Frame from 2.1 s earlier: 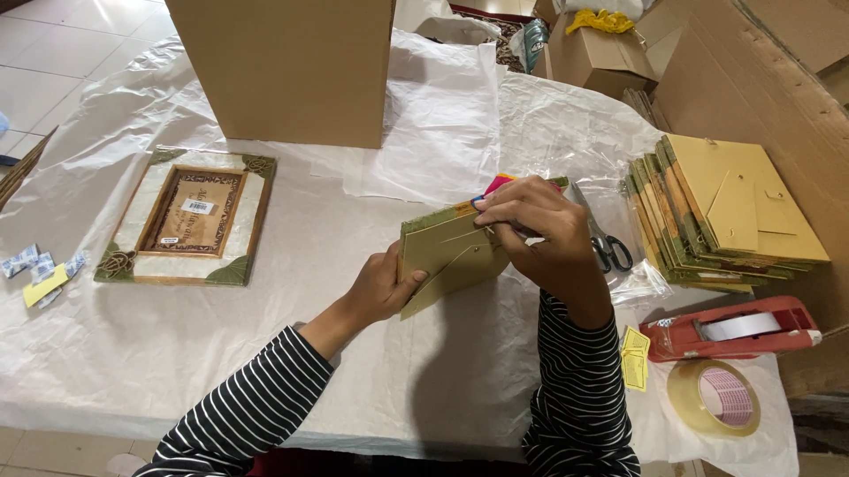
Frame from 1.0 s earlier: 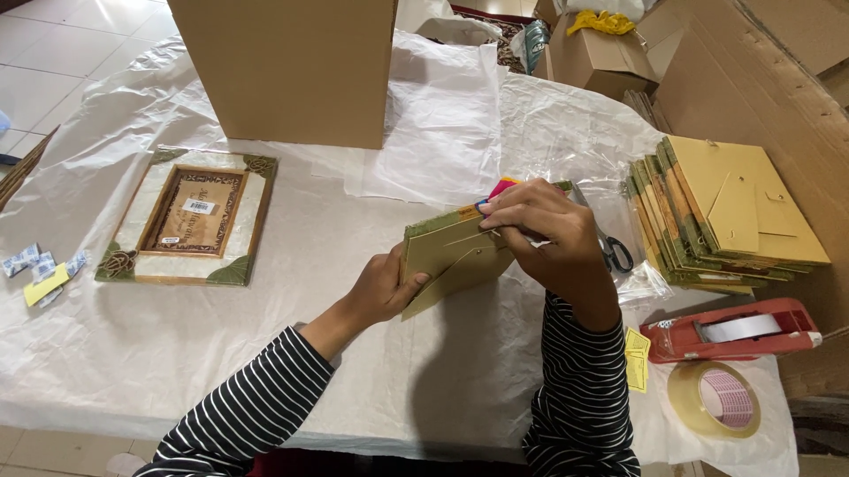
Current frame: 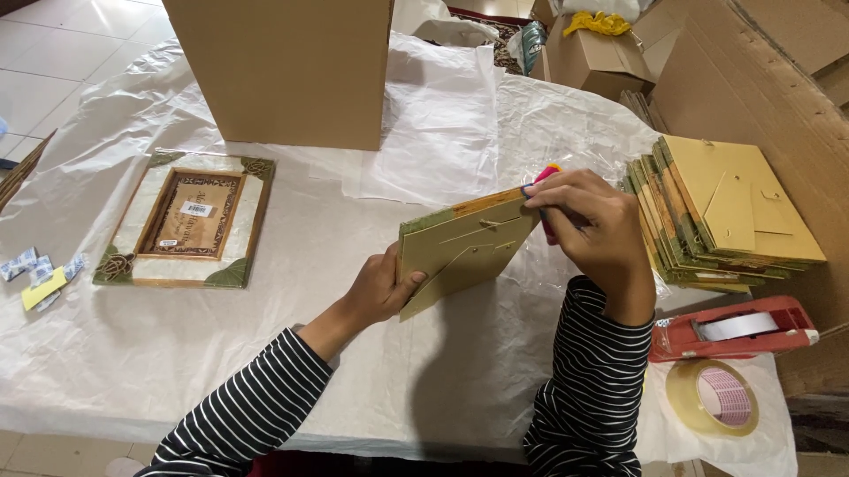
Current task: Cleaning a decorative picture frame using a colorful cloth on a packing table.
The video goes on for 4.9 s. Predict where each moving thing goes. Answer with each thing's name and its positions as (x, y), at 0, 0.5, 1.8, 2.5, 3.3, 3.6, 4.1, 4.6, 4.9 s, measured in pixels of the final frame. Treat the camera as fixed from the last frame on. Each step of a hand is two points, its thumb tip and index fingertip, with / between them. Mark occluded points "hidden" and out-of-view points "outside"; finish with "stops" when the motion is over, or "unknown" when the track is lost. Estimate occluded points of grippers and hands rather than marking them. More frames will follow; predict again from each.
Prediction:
colorful cloth: (545, 189) (564, 198) (485, 238) (485, 242) (484, 247) (482, 248) (487, 254) (494, 249) (514, 233)
right hand: (541, 201)/(527, 209) (563, 194)/(547, 203) (484, 221)/(479, 224) (486, 232)/(485, 226) (482, 239)/(487, 226) (483, 240)/(487, 227) (485, 241)/(483, 229) (496, 234)/(499, 225) (519, 207)/(534, 209)

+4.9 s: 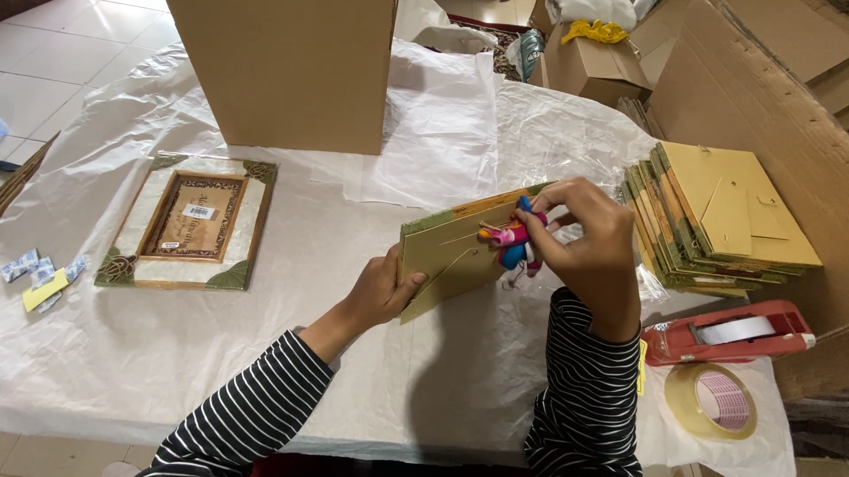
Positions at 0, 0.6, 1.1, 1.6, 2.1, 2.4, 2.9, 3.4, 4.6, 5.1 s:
picture frame with tan backing and green corners: (464, 250) (462, 247) (448, 231) (410, 222) (402, 230) stops
colorful cloth: (516, 236) (439, 252) (449, 231) (429, 239) (439, 243) (430, 238) (417, 222) (453, 258) (443, 245) (478, 254)
left hand: (421, 277)/(418, 254) (417, 270)/(416, 245) (407, 250)/(407, 228) (391, 226)/(375, 207) (391, 235)/(367, 212) (401, 238)/(364, 210) (408, 236)/(366, 211) (404, 225)/(365, 215) (379, 213)/(362, 212) (379, 212)/(361, 210)
right hand: (520, 211)/(536, 213) (434, 248)/(441, 252) (454, 222)/(459, 227) (429, 237)/(428, 232) (439, 252)/(431, 236) (428, 248)/(425, 236) (421, 234)/(408, 229) (439, 248)/(435, 233) (439, 230)/(430, 183) (478, 241)/(458, 198)

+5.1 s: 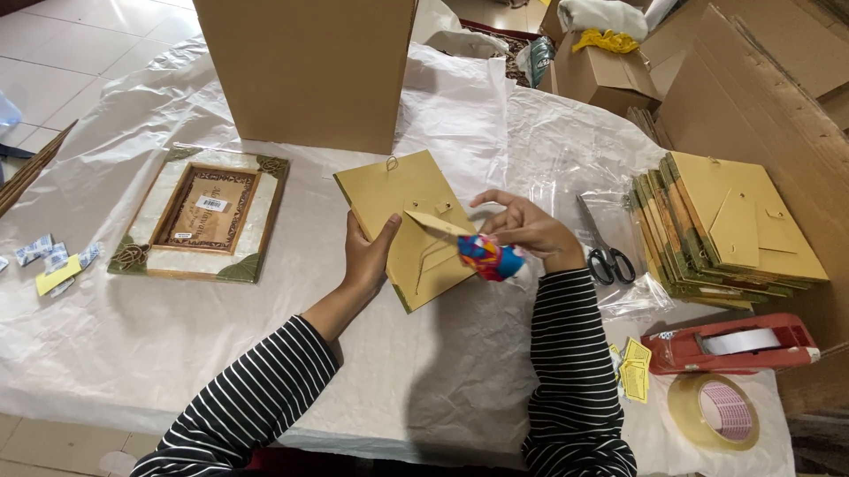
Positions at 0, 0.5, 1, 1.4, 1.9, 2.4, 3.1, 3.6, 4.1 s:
picture frame with tan backing and green corners: (413, 229) (411, 227) (422, 217) (428, 220) (433, 222) (444, 225) (453, 232) (457, 237) (461, 238)
colorful cloth: (488, 256) (427, 260) (435, 213) (462, 230) (479, 240) (479, 193) (480, 205) (505, 201) (523, 198)
left hand: (392, 210)/(373, 208) (399, 215)/(376, 207) (408, 220)/(392, 204) (425, 239)/(392, 208) (430, 242)/(398, 213) (434, 253)/(407, 220) (437, 265)/(418, 230) (438, 266)/(421, 231) (438, 269)/(424, 239)
right hand: (489, 243)/(470, 200) (428, 254)/(422, 245) (439, 216)/(436, 212) (465, 223)/(461, 214) (484, 230)/(483, 226) (480, 189)/(480, 180) (477, 203)/(482, 197) (509, 198)/(513, 191) (527, 195)/(531, 190)

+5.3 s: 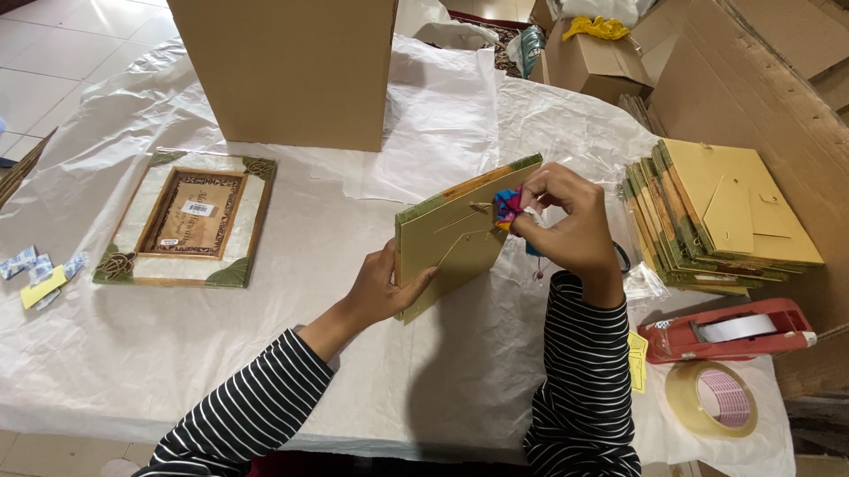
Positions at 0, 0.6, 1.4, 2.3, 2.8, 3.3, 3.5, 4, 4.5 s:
picture frame with tan backing and green corners: (456, 238) (456, 238) (445, 230) (447, 231) (434, 224) (423, 218) (420, 216) (411, 214) (406, 217)
colorful cloth: (512, 215) (500, 211) (470, 206) (493, 199) (412, 236) (411, 244) (403, 264) (429, 258) (426, 305)
left hand: (429, 273)/(418, 240) (432, 271)/(419, 236) (426, 264)/(409, 231) (427, 266)/(411, 229) (405, 247)/(400, 222) (386, 231)/(393, 211) (382, 225)/(386, 209) (370, 214)/(379, 205) (359, 212)/(369, 204)
right hand: (517, 211)/(522, 209) (508, 214)/(512, 210) (475, 204)/(472, 201) (496, 196)/(498, 189) (408, 239)/(405, 232) (418, 246)/(416, 240) (402, 265)/(401, 258) (430, 261)/(424, 255) (422, 305)/(414, 301)

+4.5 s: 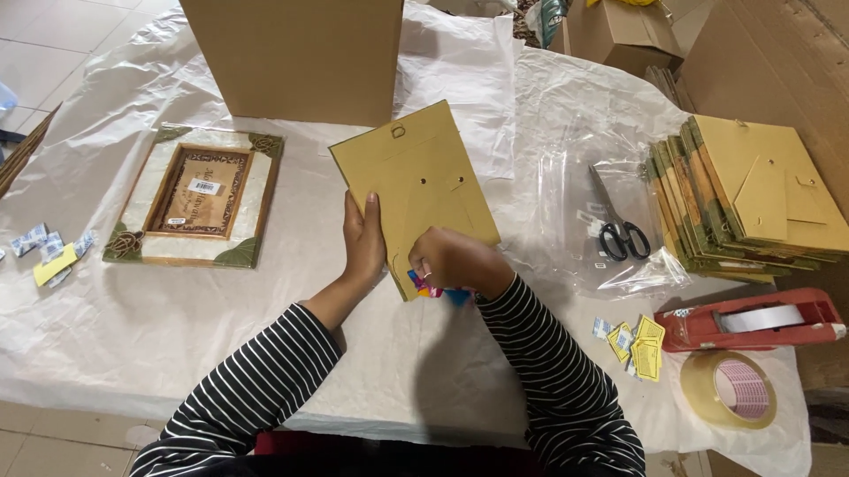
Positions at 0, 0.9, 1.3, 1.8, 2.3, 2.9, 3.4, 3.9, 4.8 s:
picture frame with tan backing and green corners: (415, 196) (435, 199) (433, 198) (447, 203) (467, 222) (471, 224) (474, 226) (476, 228) (482, 231)
colorful cloth: (435, 286) (483, 199) (488, 205) (507, 178) (505, 173) (505, 181) (497, 182) (501, 183) (565, 158)
left hand: (367, 190)/(377, 182) (396, 213)/(400, 203) (395, 214)/(400, 199) (409, 231)/(410, 214) (432, 268)/(425, 249) (435, 272)/(427, 253) (436, 274)/(428, 256) stops
right hand: (431, 286)/(423, 282) (487, 186)/(483, 178) (492, 194)/(485, 188) (515, 167)/(509, 157) (509, 162)/(512, 156) (506, 169)/(501, 161) (503, 181)/(494, 176) (515, 186)/(498, 182) (575, 155)/(557, 156)

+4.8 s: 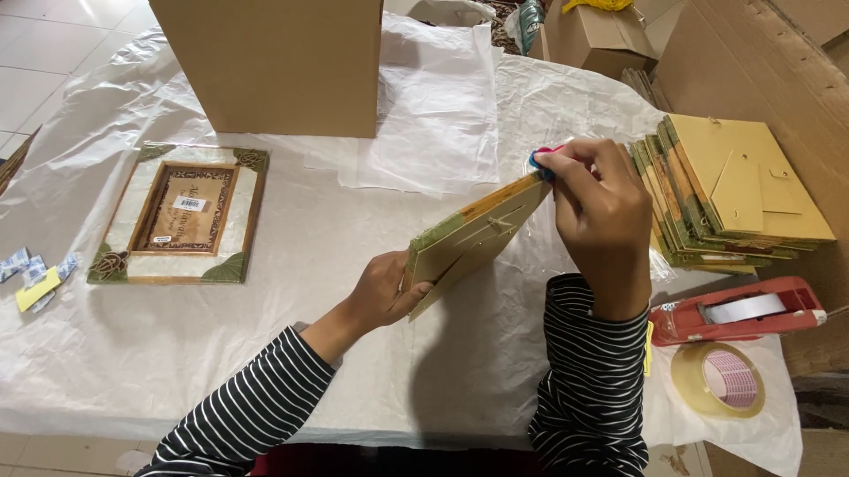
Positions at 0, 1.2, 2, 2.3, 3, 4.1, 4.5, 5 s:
picture frame with tan backing and green corners: (470, 236) (469, 238) (439, 217) stops
colorful cloth: (544, 162) (516, 213) (458, 209) (441, 220) (458, 199) (454, 199) (455, 200) (455, 208)
left hand: (429, 286)/(423, 263) (423, 277)/(421, 252) (405, 249)/(402, 227) stops
right hand: (554, 159)/(536, 161) (521, 196)/(503, 197) (453, 194)/(447, 183) (432, 207)/(429, 200) (457, 198)/(454, 195) stops

